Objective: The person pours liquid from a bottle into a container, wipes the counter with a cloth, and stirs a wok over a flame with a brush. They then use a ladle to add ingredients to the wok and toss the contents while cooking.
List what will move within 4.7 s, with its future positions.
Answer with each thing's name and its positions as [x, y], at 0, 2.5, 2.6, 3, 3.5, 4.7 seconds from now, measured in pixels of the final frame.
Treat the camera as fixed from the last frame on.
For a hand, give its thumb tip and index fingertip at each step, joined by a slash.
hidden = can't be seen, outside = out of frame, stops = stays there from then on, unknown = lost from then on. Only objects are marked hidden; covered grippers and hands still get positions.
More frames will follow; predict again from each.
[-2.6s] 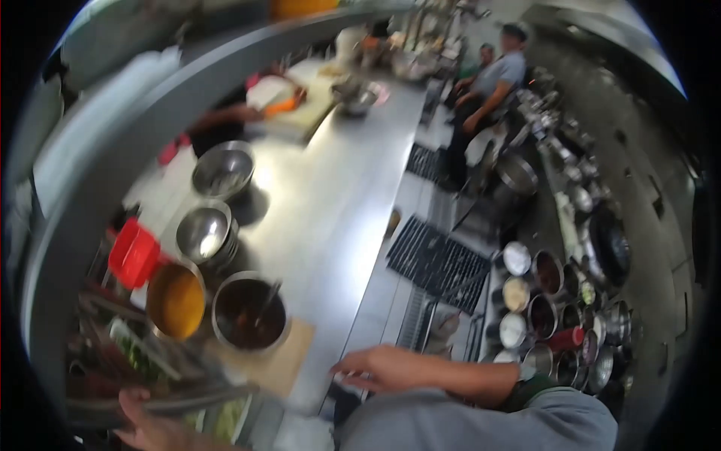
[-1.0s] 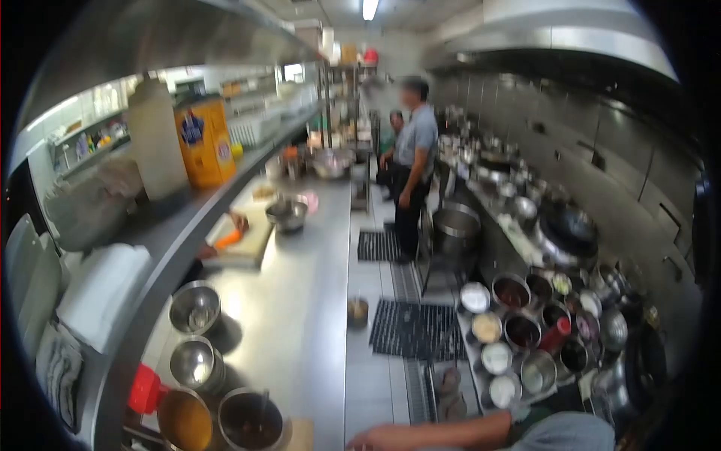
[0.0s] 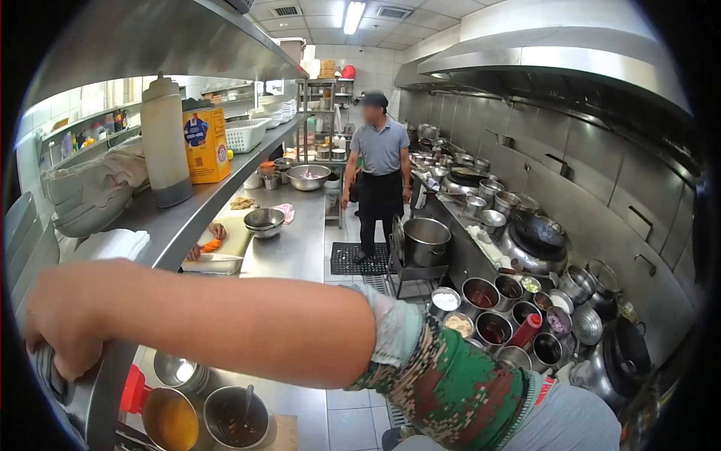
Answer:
grey folded cloth: [51, 370] hidden hidden [312, 443] [299, 366] [208, 197]

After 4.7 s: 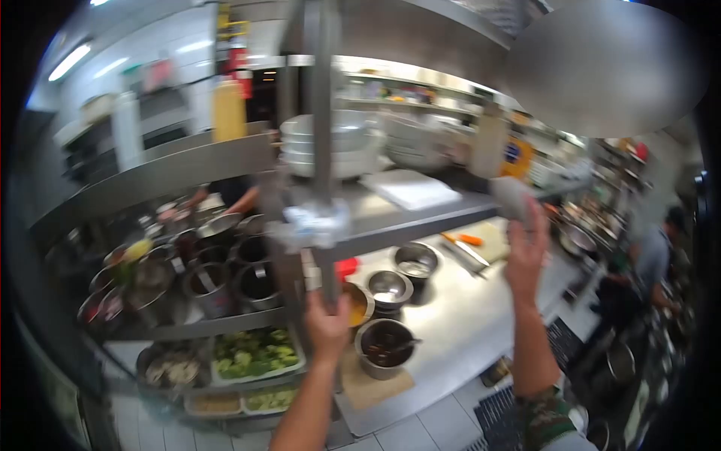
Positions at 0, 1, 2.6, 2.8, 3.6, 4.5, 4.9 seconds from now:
grey folded cloth: [510, 200] [383, 192] hidden hidden hidden hidden hidden
right hand: [512, 228]/[518, 199] [403, 402]/[404, 357] unknown

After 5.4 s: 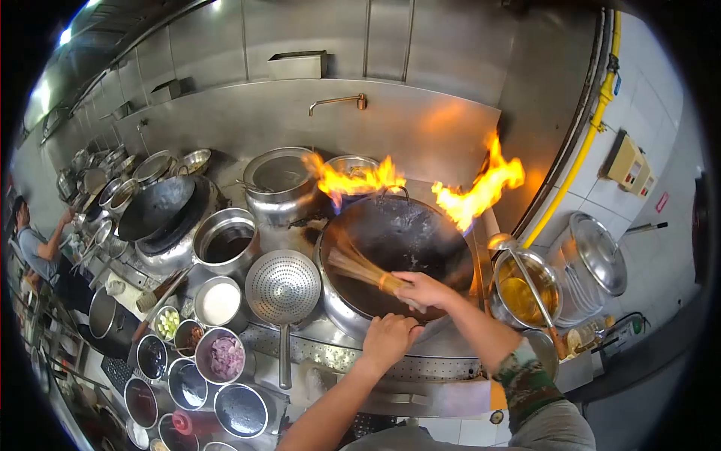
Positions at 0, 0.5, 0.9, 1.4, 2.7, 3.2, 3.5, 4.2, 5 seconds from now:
bamboo wok brush: [372, 274] [405, 283] [378, 279] [381, 274] [401, 278] [397, 293] [455, 230] [367, 264] [463, 357]
left hand: [421, 329]/[413, 326] [418, 332]/[412, 330] [418, 331]/[413, 328] [394, 367]/[387, 340] [299, 427]/[298, 418] [301, 427]/[300, 418] [304, 428]/[303, 419] [301, 425]/[301, 417] [373, 418]/[373, 406]
right hand: [396, 295]/[391, 277] [430, 291]/[427, 281] [406, 293]/[401, 280] [409, 288]/[404, 273] [429, 292]/[425, 280] [425, 306]/[423, 295] [466, 254]/[471, 242] [388, 287]/[389, 273] [473, 375]/[479, 364]

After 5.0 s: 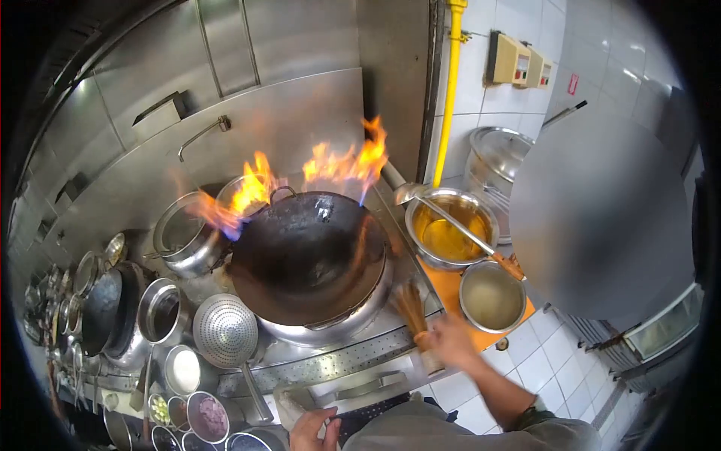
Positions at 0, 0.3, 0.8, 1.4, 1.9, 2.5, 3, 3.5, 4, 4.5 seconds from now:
bamboo wok brush: [416, 321] [419, 337] stops
long metal ladle with wooden handle: [460, 227] [401, 233] [246, 247] [169, 315] [154, 332] [253, 272] [341, 234] [351, 254] [174, 321] [159, 331]
left hand: [336, 424]/[331, 412] [339, 425]/[329, 415] [312, 450]/[300, 443] outside outside [297, 421]/[288, 411] [347, 324]/[337, 321] [342, 343]/[326, 326] outside/[289, 445] outside
right hand: [432, 335]/[434, 322] [495, 254]/[498, 244] [300, 272]/[283, 246] [189, 321]/[184, 315] [163, 317]/[166, 322] [290, 273]/[287, 277] [378, 267]/[369, 240] [396, 294]/[384, 271] [202, 341]/[191, 325] [169, 319]/[172, 321]

